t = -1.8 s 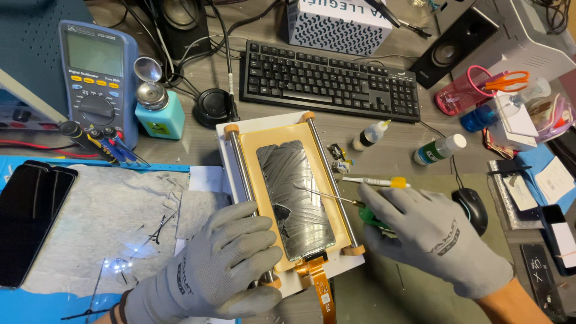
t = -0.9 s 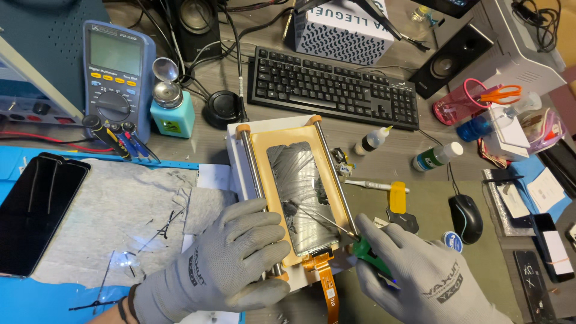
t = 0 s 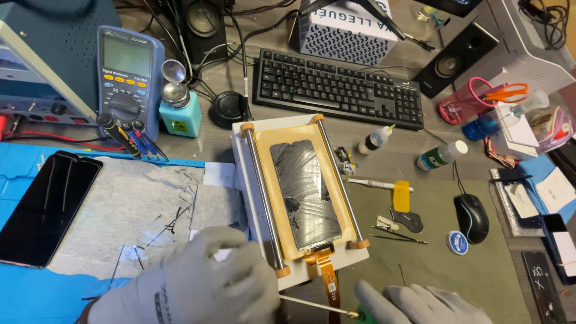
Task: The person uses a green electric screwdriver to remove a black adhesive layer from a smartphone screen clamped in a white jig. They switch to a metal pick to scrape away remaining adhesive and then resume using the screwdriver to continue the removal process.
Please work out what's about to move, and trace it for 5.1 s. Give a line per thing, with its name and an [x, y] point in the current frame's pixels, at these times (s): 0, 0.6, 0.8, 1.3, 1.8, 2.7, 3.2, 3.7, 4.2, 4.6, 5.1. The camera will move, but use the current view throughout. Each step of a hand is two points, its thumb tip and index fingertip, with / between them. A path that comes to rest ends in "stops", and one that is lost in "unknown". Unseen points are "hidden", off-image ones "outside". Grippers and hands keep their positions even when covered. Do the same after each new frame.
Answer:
green electric screwdriver with long metal rod: [366, 316] [406, 235] [393, 230] [388, 229] [395, 224] [392, 227] [394, 226] [407, 228] [428, 238] [430, 244] [430, 245]
left hand: [249, 257]/[237, 277] [227, 229]/[235, 210] [211, 224]/[235, 209] [283, 246]/[285, 224] [286, 245]/[290, 223] [290, 245]/[291, 223] [288, 242]/[290, 222] [289, 246]/[291, 221] [288, 254]/[290, 224] stops
right hand: [378, 314]/[365, 278] [402, 248]/[396, 207] [395, 246]/[383, 201] [392, 235]/[378, 205] [399, 236]/[388, 198] [396, 236]/[383, 203] [398, 237]/[386, 203] [403, 237]/[393, 195] [417, 253]/[424, 190] [418, 265]/[431, 194] [420, 262]/[426, 195]

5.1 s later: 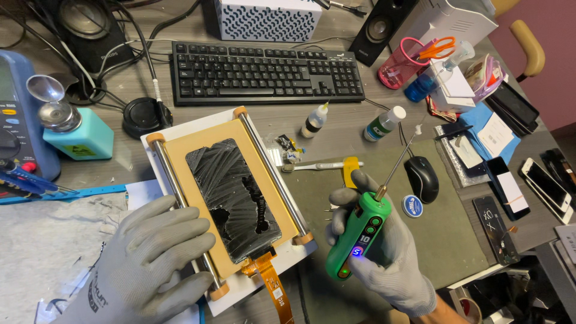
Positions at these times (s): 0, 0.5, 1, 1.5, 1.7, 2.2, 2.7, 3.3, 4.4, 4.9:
green electric screwdriver with long metal rod: [362, 230] [358, 234] [359, 234] [360, 232] [357, 231] [342, 216] [328, 195] [327, 194] [327, 210] [330, 210]
left hand: [215, 272]/[211, 242] [216, 273]/[210, 242] [216, 273]/[211, 242] [217, 269]/[210, 242] [216, 270]/[210, 242] [207, 266]/[206, 242] [200, 262]/[202, 243] stops
right hand: [351, 253]/[355, 177] [347, 258]/[352, 181] [348, 257]/[350, 181] [354, 256]/[348, 176] [362, 229]/[343, 176] [337, 233]/[324, 190] [331, 207]/[315, 170] [327, 206]/[311, 172] [328, 216]/[309, 189] [330, 218]/[311, 190]

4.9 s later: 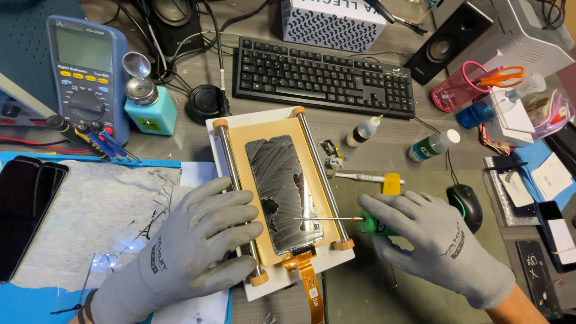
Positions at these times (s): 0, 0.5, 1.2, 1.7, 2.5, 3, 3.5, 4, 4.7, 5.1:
green electric screwdriver with long metal rod: [378, 224] [375, 233] [380, 217] [381, 219] [393, 229] [385, 218] [383, 225] [384, 231] [382, 233] [384, 229]
left hand: [256, 248]/[262, 232] [259, 247]/[264, 232] [259, 247]/[262, 232] [264, 250]/[270, 233] [280, 278]/[301, 249] [279, 278]/[303, 247] [278, 277]/[301, 247] stops
right hand: [375, 232]/[362, 201] [374, 240]/[359, 208] [380, 228]/[369, 193] [381, 230]/[369, 195] [390, 240]/[380, 204] [381, 231]/[373, 193] [381, 237]/[373, 199] stops

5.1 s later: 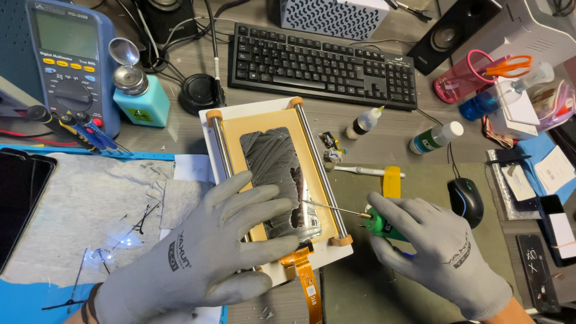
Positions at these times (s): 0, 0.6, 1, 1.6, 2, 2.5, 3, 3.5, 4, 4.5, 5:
green electric screwdriver with long metal rod: [383, 225] [382, 220] [385, 222] [384, 224] [385, 231] [388, 234] [390, 239] stops
right hand: [376, 231]/[372, 197] [376, 226]/[373, 194] [377, 230]/[377, 194] [378, 230]/[373, 198] [378, 235]/[373, 205] [379, 239]/[373, 209] [381, 242]/[377, 212] [381, 239]/[377, 209] [381, 241]/[376, 212] stops

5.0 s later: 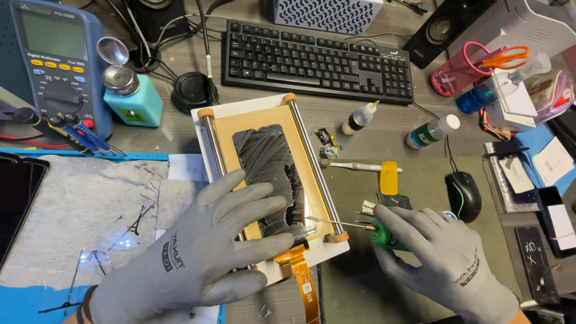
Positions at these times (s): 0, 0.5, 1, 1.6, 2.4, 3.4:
green electric screwdriver with long metal rod: [387, 237] [389, 242] [391, 245] [388, 244] [384, 246] [385, 252]
left hand: [266, 271]/[290, 241] [266, 270]/[290, 240] [267, 272]/[291, 240] [267, 271]/[289, 241] [265, 271]/[295, 238] [257, 265]/[260, 197]
right hand: [379, 239]/[376, 209] [382, 244]/[378, 213] [383, 246]/[380, 216] [381, 247]/[378, 216] [376, 247]/[373, 213] [377, 255]/[377, 220]

